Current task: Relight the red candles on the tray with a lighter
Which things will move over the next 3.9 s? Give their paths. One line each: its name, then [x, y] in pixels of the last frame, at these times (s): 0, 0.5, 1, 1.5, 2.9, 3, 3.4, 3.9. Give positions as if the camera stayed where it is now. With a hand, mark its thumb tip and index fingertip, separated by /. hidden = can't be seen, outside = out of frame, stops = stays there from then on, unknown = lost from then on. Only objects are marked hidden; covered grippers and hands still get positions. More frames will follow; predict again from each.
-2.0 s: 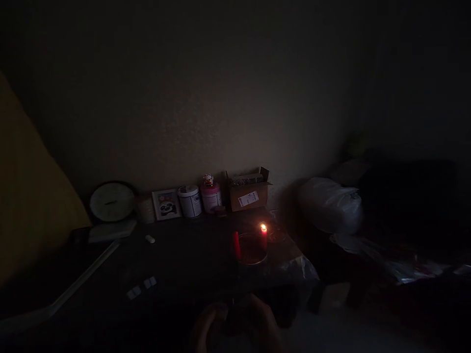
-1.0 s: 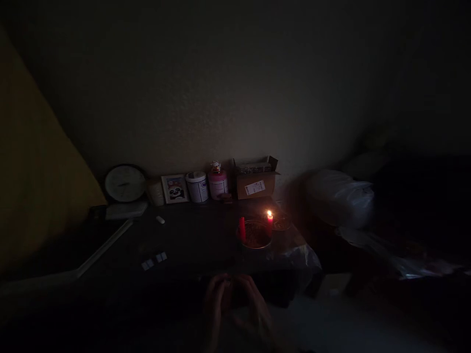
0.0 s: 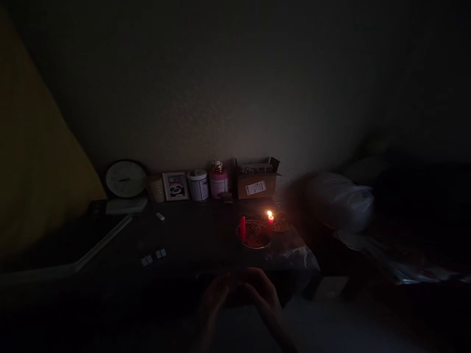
small dark matchbox: [234, 281] [234, 281] [235, 280] [236, 277] [211, 287] [212, 288] [211, 293] [209, 294]
wooden matchstick: hidden hidden [245, 276] [247, 274] [271, 248] [271, 247] [268, 244] [264, 238]
left hand: [224, 285]/[226, 276] [222, 278]/[228, 277] [226, 281]/[229, 277] [220, 283]/[226, 279] [209, 290]/[208, 286] [207, 291]/[207, 287] [204, 294]/[206, 289] [200, 292]/[204, 288]
right hand: [246, 284]/[242, 277] [249, 281]/[245, 281] [246, 283]/[243, 286] [254, 278]/[244, 281] [279, 251]/[273, 253] [280, 250]/[274, 251] [275, 249]/[271, 249] [270, 243]/[267, 243]

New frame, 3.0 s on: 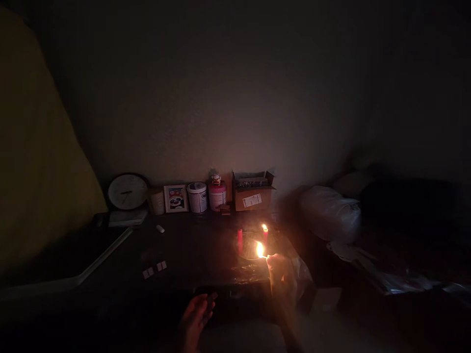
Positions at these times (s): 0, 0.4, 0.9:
wooden matchstick: [264, 257] [261, 254] [258, 249]
right hand: [272, 260]/[267, 261] [268, 259]/[264, 260] [264, 254]/[261, 253]

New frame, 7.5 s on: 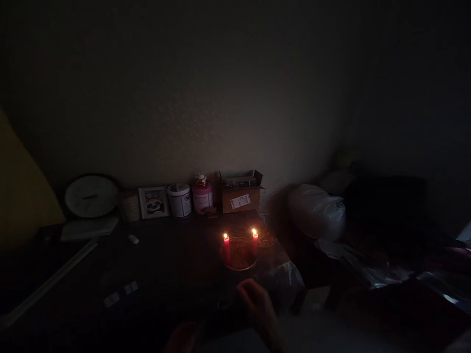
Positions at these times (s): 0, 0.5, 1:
right hand: [240, 287]/[238, 296] [211, 346]/[210, 333] [209, 341]/[209, 334]

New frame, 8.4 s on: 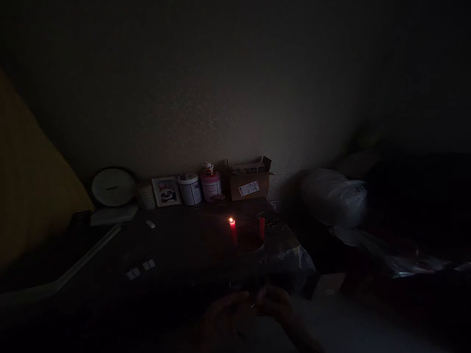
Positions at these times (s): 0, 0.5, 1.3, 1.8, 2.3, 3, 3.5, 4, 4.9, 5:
small dark matchbox: [244, 305] [243, 308] [242, 291] [238, 287] stops
wooden matchstick: [252, 305] [266, 290] [263, 283] [259, 279] hidden hidden hidden hidden hidden hidden
left hand: [234, 312]/[243, 297] [238, 302]/[244, 294] [237, 289]/[238, 281] [228, 295]/[233, 279] [233, 295]/[235, 281] [234, 297]/[236, 282] [236, 292]/[239, 285] [237, 295]/[239, 284] [235, 291]/[237, 285] [235, 291]/[238, 285]
right hand: [257, 299]/[257, 303] [270, 281]/[273, 291] [268, 278]/[266, 283] [261, 281]/[259, 282] [254, 289]/[251, 287] [252, 290]/[248, 288] [243, 298]/[243, 282] [243, 298]/[242, 285] [259, 283]/[254, 281] [260, 283]/[255, 279]

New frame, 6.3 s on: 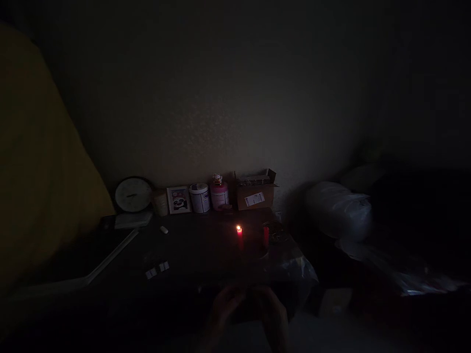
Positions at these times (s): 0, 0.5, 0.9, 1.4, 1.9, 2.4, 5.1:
small dark matchbox: [244, 293] [243, 295] [243, 290] [249, 279] [242, 285] [221, 291] [217, 293]
wooden matchstick: hidden hidden [255, 284] [263, 274] [276, 261] [280, 246] [269, 226]
left hand: [241, 293]/[243, 286] [242, 292]/[242, 287] [239, 287]/[242, 284] [247, 277]/[249, 276] [242, 280]/[240, 280] [217, 292]/[217, 290] [216, 291]/[215, 292]
right hand: [256, 297]/[252, 296] [256, 296]/[253, 296] [259, 291]/[256, 289] [269, 289]/[263, 281] [284, 265]/[279, 261] [289, 250]/[285, 250] [276, 228]/[275, 229]

